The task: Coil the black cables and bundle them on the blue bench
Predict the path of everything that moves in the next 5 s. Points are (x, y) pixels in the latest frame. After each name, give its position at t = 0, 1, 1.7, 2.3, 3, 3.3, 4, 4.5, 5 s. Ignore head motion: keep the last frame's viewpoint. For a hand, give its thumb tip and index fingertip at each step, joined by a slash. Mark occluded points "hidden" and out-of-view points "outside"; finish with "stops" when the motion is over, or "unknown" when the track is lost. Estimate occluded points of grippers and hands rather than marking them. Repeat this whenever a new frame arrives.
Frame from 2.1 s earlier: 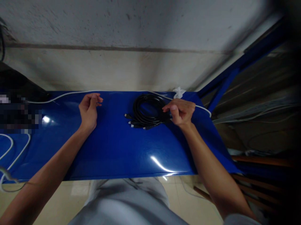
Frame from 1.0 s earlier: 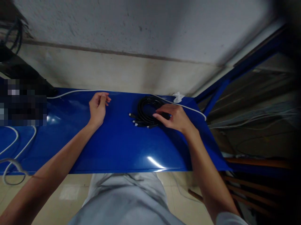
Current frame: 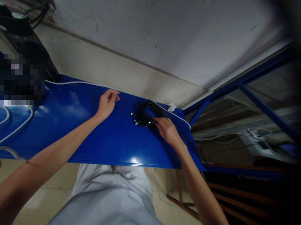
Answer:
coiled black cable: (150, 113) (119, 112) (120, 117) (119, 118) (121, 116) (121, 116) (122, 115) (122, 115) (126, 120)
left hand: (118, 91)/(119, 94) (118, 86)/(121, 92) (122, 103)/(123, 101) (115, 105)/(112, 102) (118, 106)/(114, 103) (116, 107)/(115, 103) (116, 107)/(117, 104) (116, 104)/(117, 103) (122, 102)/(119, 102)
right hand: (157, 124)/(152, 118) (127, 122)/(118, 120) (125, 131)/(117, 128) (123, 132)/(121, 130) (123, 130)/(121, 128) (123, 129)/(120, 127) (125, 126)/(121, 122) (129, 122)/(124, 117) (129, 125)/(124, 119)

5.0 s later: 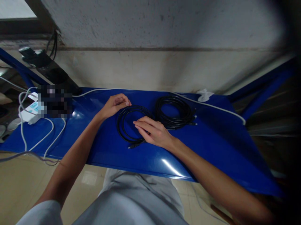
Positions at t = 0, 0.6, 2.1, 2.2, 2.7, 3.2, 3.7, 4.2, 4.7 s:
coiled black cable: (135, 124) (135, 125) (135, 125) (135, 125) (132, 125) (127, 136) stops
coiled black cable: hidden hidden hidden hidden (171, 112) (171, 112) (169, 112) (171, 110) (128, 114)
left hand: (130, 103)/(128, 104) (126, 96)/(123, 98) (138, 113)/(140, 109) (136, 107)/(137, 104) (123, 99)/(124, 98) (122, 95)/(124, 95) (124, 95)/(127, 95) (125, 95)/(127, 96) (120, 86)/(129, 90)
right hand: (139, 128)/(132, 123) (140, 122)/(136, 120) (143, 117)/(138, 111) (144, 116)/(140, 108) (126, 148)/(134, 139) (123, 153)/(128, 145) (180, 125)/(175, 119) (188, 112)/(184, 106) (135, 135)/(133, 132)

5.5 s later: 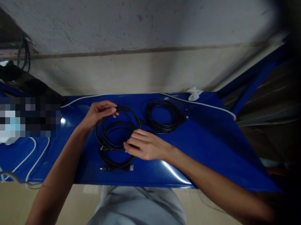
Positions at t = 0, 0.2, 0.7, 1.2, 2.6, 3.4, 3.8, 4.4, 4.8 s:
coiled black cable: (118, 128) (118, 129) (119, 130) (120, 130) (120, 134) (118, 138) stops
left hand: (117, 110)/(118, 107) (118, 111)/(119, 104) (118, 111)/(119, 109) (120, 109)/(119, 108) (113, 105)/(115, 101) (126, 122)/(128, 119) stops
right hand: (128, 147)/(126, 146) (128, 147)/(126, 146) (127, 149)/(125, 146) (127, 148)/(125, 146) (127, 151)/(121, 146) (123, 161)/(117, 157) (122, 167)/(118, 159) (123, 155)/(119, 156) (123, 152)/(121, 155)

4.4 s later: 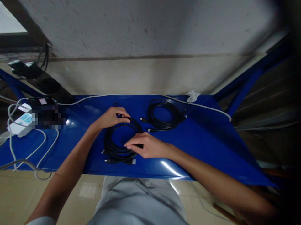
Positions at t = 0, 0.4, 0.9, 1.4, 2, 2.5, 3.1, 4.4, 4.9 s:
coiled black cable: (164, 114) (164, 114) (164, 114) (164, 114) (164, 114) (164, 114) (162, 116) (125, 129) (127, 130)
left hand: (131, 121)/(131, 119) (131, 120)/(131, 118) (131, 120)/(131, 118) (138, 127)/(137, 123) (123, 106)/(123, 106) (117, 103)/(118, 101) (117, 101)/(119, 102) (129, 115)/(131, 110) (130, 114)/(132, 112)
right hand: (127, 148)/(123, 149) (127, 145)/(126, 148) (130, 134)/(128, 134) (136, 122)/(137, 120) (136, 122)/(135, 119) (144, 115)/(142, 108) (165, 127)/(165, 125) (126, 147)/(123, 141) (128, 150)/(128, 147)

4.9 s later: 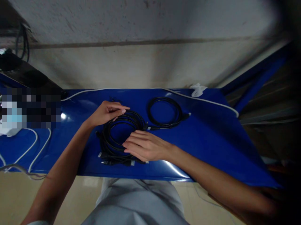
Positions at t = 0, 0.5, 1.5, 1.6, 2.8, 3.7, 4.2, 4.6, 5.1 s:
left hand: (127, 112)/(131, 109) (128, 115)/(130, 109) (128, 115)/(131, 110) (128, 115)/(131, 110) (128, 117)/(131, 111) (134, 118)/(136, 117) (114, 96)/(116, 94) (116, 99)/(117, 96) (115, 99)/(117, 95)

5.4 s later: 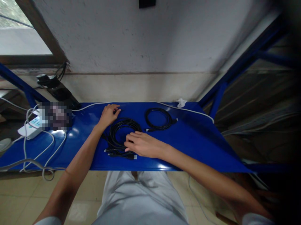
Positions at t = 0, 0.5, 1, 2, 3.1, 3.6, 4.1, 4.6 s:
coiled black cable: (125, 139) (125, 139) (125, 139) hidden (139, 124) stops
coiled black cable: (127, 136) (127, 136) (127, 136) hidden (140, 122) stops
coiled black cable: (126, 133) (126, 133) (126, 133) hidden (140, 122) stops
coiled black cable: (159, 119) (159, 119) (157, 117) (142, 109) (140, 120) stops
right hand: (126, 150)/(129, 146) (143, 136)/(139, 126) (161, 126)/(158, 125) (145, 122)/(143, 117) (139, 134)/(136, 130) (139, 134)/(137, 130) (139, 132)/(139, 132) (140, 128)/(139, 128)

